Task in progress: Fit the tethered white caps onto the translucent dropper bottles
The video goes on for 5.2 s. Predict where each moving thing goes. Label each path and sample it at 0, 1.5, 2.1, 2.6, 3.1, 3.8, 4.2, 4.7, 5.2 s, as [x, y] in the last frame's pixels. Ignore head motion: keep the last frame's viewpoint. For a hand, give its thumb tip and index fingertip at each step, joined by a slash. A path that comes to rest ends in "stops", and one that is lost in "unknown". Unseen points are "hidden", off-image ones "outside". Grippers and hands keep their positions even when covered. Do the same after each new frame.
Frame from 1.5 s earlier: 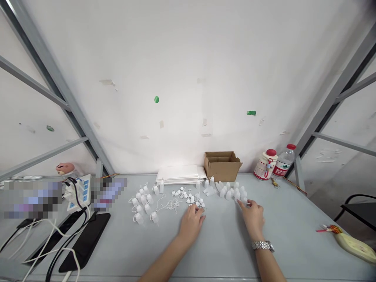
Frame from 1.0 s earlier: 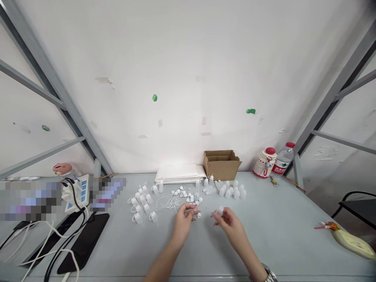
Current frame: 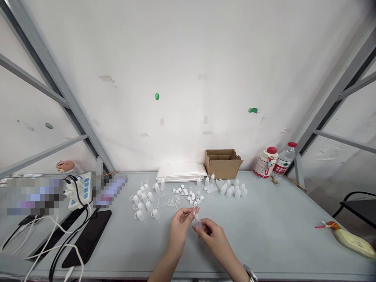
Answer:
thin white tether strap: [192, 211] [187, 210] [186, 208] [188, 207] [187, 211] [187, 213] [189, 215] [184, 216] [183, 212]
left hand: [195, 211]/[193, 213] [190, 214]/[192, 209] [190, 215]/[191, 210] [191, 215]/[193, 207] [190, 214]/[193, 205] [189, 216]/[193, 206] [191, 218]/[194, 208] [186, 216]/[189, 207] [187, 218]/[194, 209]
right hand: [195, 226]/[195, 229] [197, 227]/[195, 221] [195, 225]/[193, 223] [200, 222]/[197, 232] [200, 222]/[194, 227] [200, 223]/[196, 232] [200, 225]/[195, 232] [196, 224]/[193, 227] [196, 227]/[195, 224]

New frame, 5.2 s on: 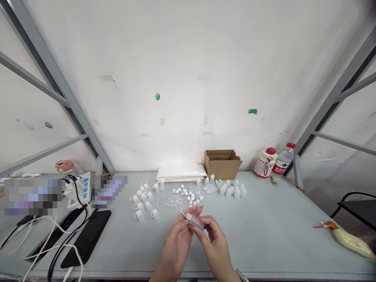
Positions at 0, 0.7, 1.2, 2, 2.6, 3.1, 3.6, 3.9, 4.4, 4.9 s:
left hand: [187, 217]/[194, 208] [190, 223]/[196, 207] [189, 217]/[200, 209] [189, 217]/[200, 210] [194, 224]/[199, 213] [190, 218]/[201, 212] [191, 219]/[201, 215] [193, 220]/[202, 216] [190, 219]/[200, 213] [188, 217]/[199, 213]

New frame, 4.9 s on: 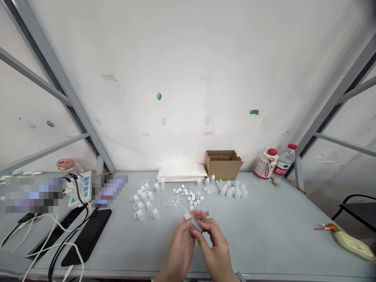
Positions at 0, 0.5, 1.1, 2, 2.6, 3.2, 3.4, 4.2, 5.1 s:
translucent dropper bottle: [194, 224] [194, 221] [195, 221] [214, 207] [199, 218] [200, 220] [200, 222] stops
thin white tether strap: [183, 209] [184, 208] [187, 204] [211, 195] [193, 207] [187, 206] [189, 207] [195, 219] [189, 226]
white nozzle cap: hidden hidden hidden [187, 202] [192, 207] [194, 213] stops
left hand: [188, 218]/[200, 213] [195, 219]/[202, 210] [190, 214]/[199, 207] [186, 209]/[192, 207] [189, 205]/[191, 203] [192, 209]/[190, 205] [192, 209]/[190, 203] [193, 208]/[195, 207] [190, 209]/[192, 210]
right hand: [197, 231]/[195, 227] [197, 228]/[195, 224] [199, 223]/[194, 225] [218, 212]/[214, 211] [196, 222]/[200, 220] [202, 225]/[199, 221] [201, 226]/[199, 222] [194, 227]/[197, 227] [202, 215]/[193, 232]

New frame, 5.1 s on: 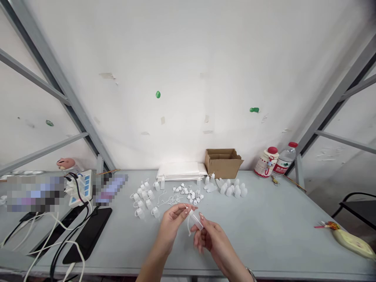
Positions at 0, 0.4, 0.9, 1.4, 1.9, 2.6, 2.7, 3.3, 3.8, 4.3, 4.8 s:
thin white tether strap: [189, 224] [187, 223] [192, 219] [196, 222] [196, 217] [193, 222] [192, 220] [192, 220] [189, 221] [190, 220] [184, 204]
left hand: [189, 207]/[192, 208] [189, 207]/[193, 205] [193, 209]/[195, 208] [188, 207]/[189, 203] [189, 208]/[188, 204] [185, 211]/[192, 211] [186, 214]/[191, 214] [189, 218]/[187, 224] [190, 220]/[189, 227] [191, 215]/[187, 226] [175, 201]/[181, 202]
right hand: [201, 214]/[192, 230] [195, 222]/[194, 218] [196, 224]/[194, 218] [198, 220]/[192, 227] [194, 222]/[192, 222] [200, 221]/[197, 239] [202, 220]/[200, 237] [203, 219]/[201, 238] [201, 220]/[197, 239] [201, 217]/[197, 235] [205, 214]/[198, 231]

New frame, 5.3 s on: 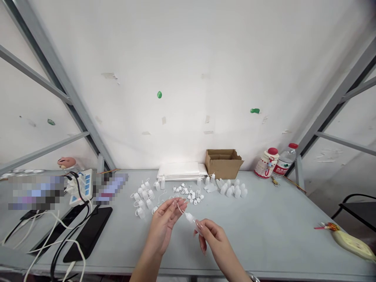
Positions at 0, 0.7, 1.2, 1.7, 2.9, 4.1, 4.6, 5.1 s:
translucent dropper bottle: [194, 223] [195, 222] [194, 226] [191, 220] [144, 225] [143, 218] [146, 220] [146, 220]
thin white tether strap: [180, 208] [182, 212] [181, 217] [179, 208] [139, 225] [137, 216] [141, 220] [141, 220]
white nozzle cap: [189, 217] [190, 217] [188, 221] [187, 215] hidden [141, 213] [145, 217] [145, 217]
left hand: [176, 201]/[178, 199] [182, 206]/[185, 201] [184, 211]/[187, 206] [177, 202]/[184, 208] [154, 221]/[150, 216] [145, 219]/[139, 212] [189, 213]/[192, 204] [191, 207]/[186, 198]
right hand: [198, 220]/[196, 235] [198, 221]/[198, 236] [194, 225]/[197, 240] [194, 218]/[191, 233] [183, 226]/[178, 232] [195, 223]/[191, 229] [237, 195]/[241, 193] [235, 192]/[239, 191]

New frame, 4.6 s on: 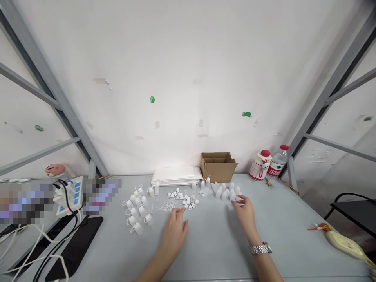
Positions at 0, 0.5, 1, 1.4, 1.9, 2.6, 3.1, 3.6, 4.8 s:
translucent dropper bottle: [233, 197] [233, 194] [232, 204] [217, 212] [212, 212] [214, 211] [193, 200] [187, 199] [188, 202]
thin white tether strap: hidden hidden hidden [173, 206] [172, 207] [174, 208] [182, 193] stops
white nozzle cap: hidden hidden hidden hidden hidden [179, 211] [183, 222] stops
left hand: [184, 220]/[186, 210] [185, 213]/[181, 204] [172, 215]/[170, 211] [170, 210]/[172, 211] [171, 210]/[173, 212] [172, 208]/[173, 211] [183, 194]/[184, 196] [180, 192]/[180, 193] [186, 196]/[189, 195]
right hand: [232, 199]/[236, 196] [230, 196]/[234, 194] [230, 204]/[232, 205] [214, 209]/[216, 211] [209, 210]/[212, 214] [211, 209]/[213, 214] [195, 201]/[194, 199] [188, 199]/[187, 200] [187, 204]/[188, 205]

